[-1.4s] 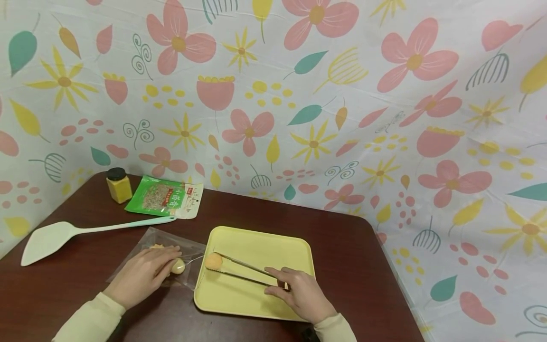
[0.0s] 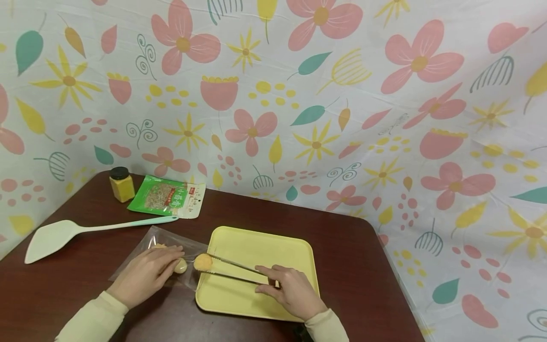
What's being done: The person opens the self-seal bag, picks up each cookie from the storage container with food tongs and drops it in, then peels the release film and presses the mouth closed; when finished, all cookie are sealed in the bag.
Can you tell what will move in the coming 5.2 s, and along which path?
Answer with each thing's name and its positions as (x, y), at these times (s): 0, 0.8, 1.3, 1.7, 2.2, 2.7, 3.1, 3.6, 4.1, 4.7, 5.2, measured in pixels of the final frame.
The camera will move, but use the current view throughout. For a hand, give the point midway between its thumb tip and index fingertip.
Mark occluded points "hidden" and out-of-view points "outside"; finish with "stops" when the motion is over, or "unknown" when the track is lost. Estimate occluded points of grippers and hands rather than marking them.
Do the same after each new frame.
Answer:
metal food tongs: (240, 272) (232, 272) (227, 272) (223, 272) (219, 271) (217, 270) (215, 269) (212, 268) (208, 267) (206, 267) (204, 267)
round golden cookie: (203, 262) (194, 263) (189, 263) (185, 264) (181, 264) (180, 264) hidden hidden hidden hidden hidden
right hand: (263, 280) (254, 278) (249, 278) (245, 277) (241, 276) (239, 274) unknown

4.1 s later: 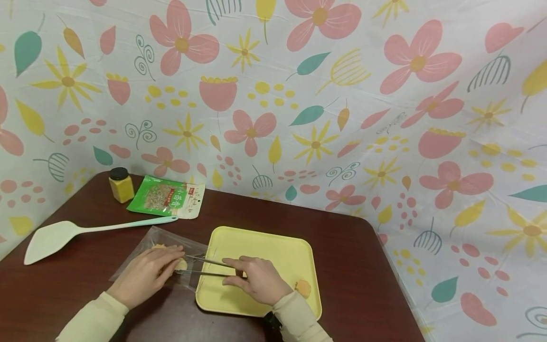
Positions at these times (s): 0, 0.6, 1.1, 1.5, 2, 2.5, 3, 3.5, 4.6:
metal food tongs: (209, 267) (206, 267) (204, 266) (202, 267) (204, 268) (207, 271) (212, 273) (218, 274) (240, 275)

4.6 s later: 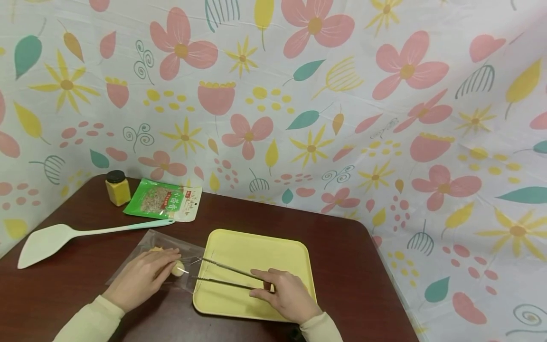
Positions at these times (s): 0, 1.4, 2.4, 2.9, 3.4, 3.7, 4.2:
metal food tongs: (237, 277) (280, 271) (298, 288) (298, 289) (301, 291) (304, 291) (324, 294)
right hand: (258, 283) (303, 281) (318, 296) (318, 297) (321, 300) (324, 300) (346, 306)

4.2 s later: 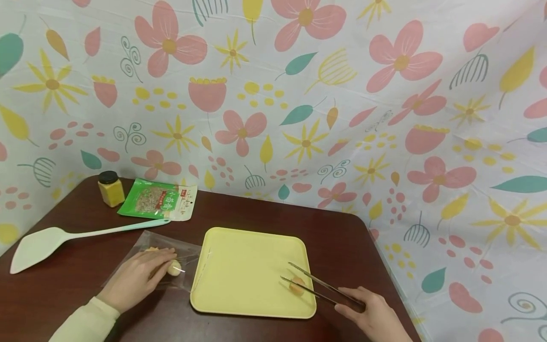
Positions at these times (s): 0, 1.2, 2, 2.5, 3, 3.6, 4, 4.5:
metal food tongs: (321, 289) (331, 302) (331, 303) (331, 303) (330, 301) (324, 294) (315, 289) (303, 286)
round golden cookie: (297, 286) (297, 286) (297, 285) (298, 284) (298, 284) (292, 277) (283, 274) (271, 271)
right hand: (344, 299) (356, 312) (355, 314) (355, 317) (352, 312) (345, 306) (336, 299) (324, 294)

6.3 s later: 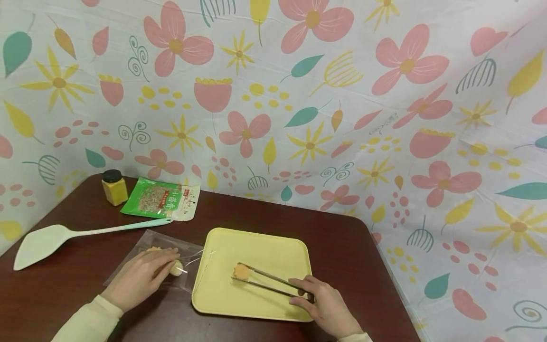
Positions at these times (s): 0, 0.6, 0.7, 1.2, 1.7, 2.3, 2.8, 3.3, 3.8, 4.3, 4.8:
metal food tongs: (274, 283) (269, 283) (267, 283) (257, 282) (248, 280) (241, 277) (235, 277) (231, 276) (226, 275) (221, 275) (219, 275)
round golden cookie: (242, 273) (235, 273) (234, 273) (224, 273) (215, 273) (206, 271) (201, 272) (197, 271) (190, 271) (186, 271) (183, 271)
right hand: (297, 292) (291, 291) (289, 291) (280, 289) (271, 287) (263, 283) (258, 283) (254, 281) (249, 279) (245, 279) (242, 279)

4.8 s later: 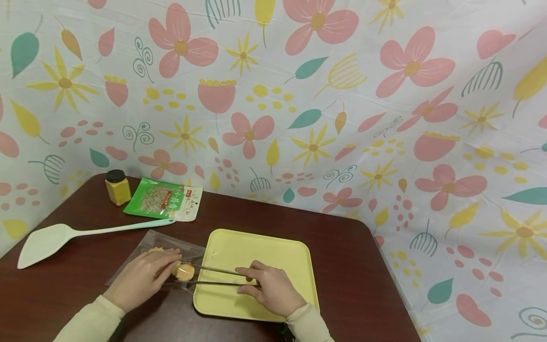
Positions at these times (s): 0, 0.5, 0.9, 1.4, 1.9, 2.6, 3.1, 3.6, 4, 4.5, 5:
metal food tongs: (220, 276) (218, 276) (216, 275) (212, 273) (207, 274) (227, 277) (276, 265) (332, 266) (343, 281) stops
right hand: (244, 281) (241, 281) (239, 280) (234, 277) (231, 277) (250, 281) (299, 271) (348, 281) (361, 294) (357, 296) (356, 298)

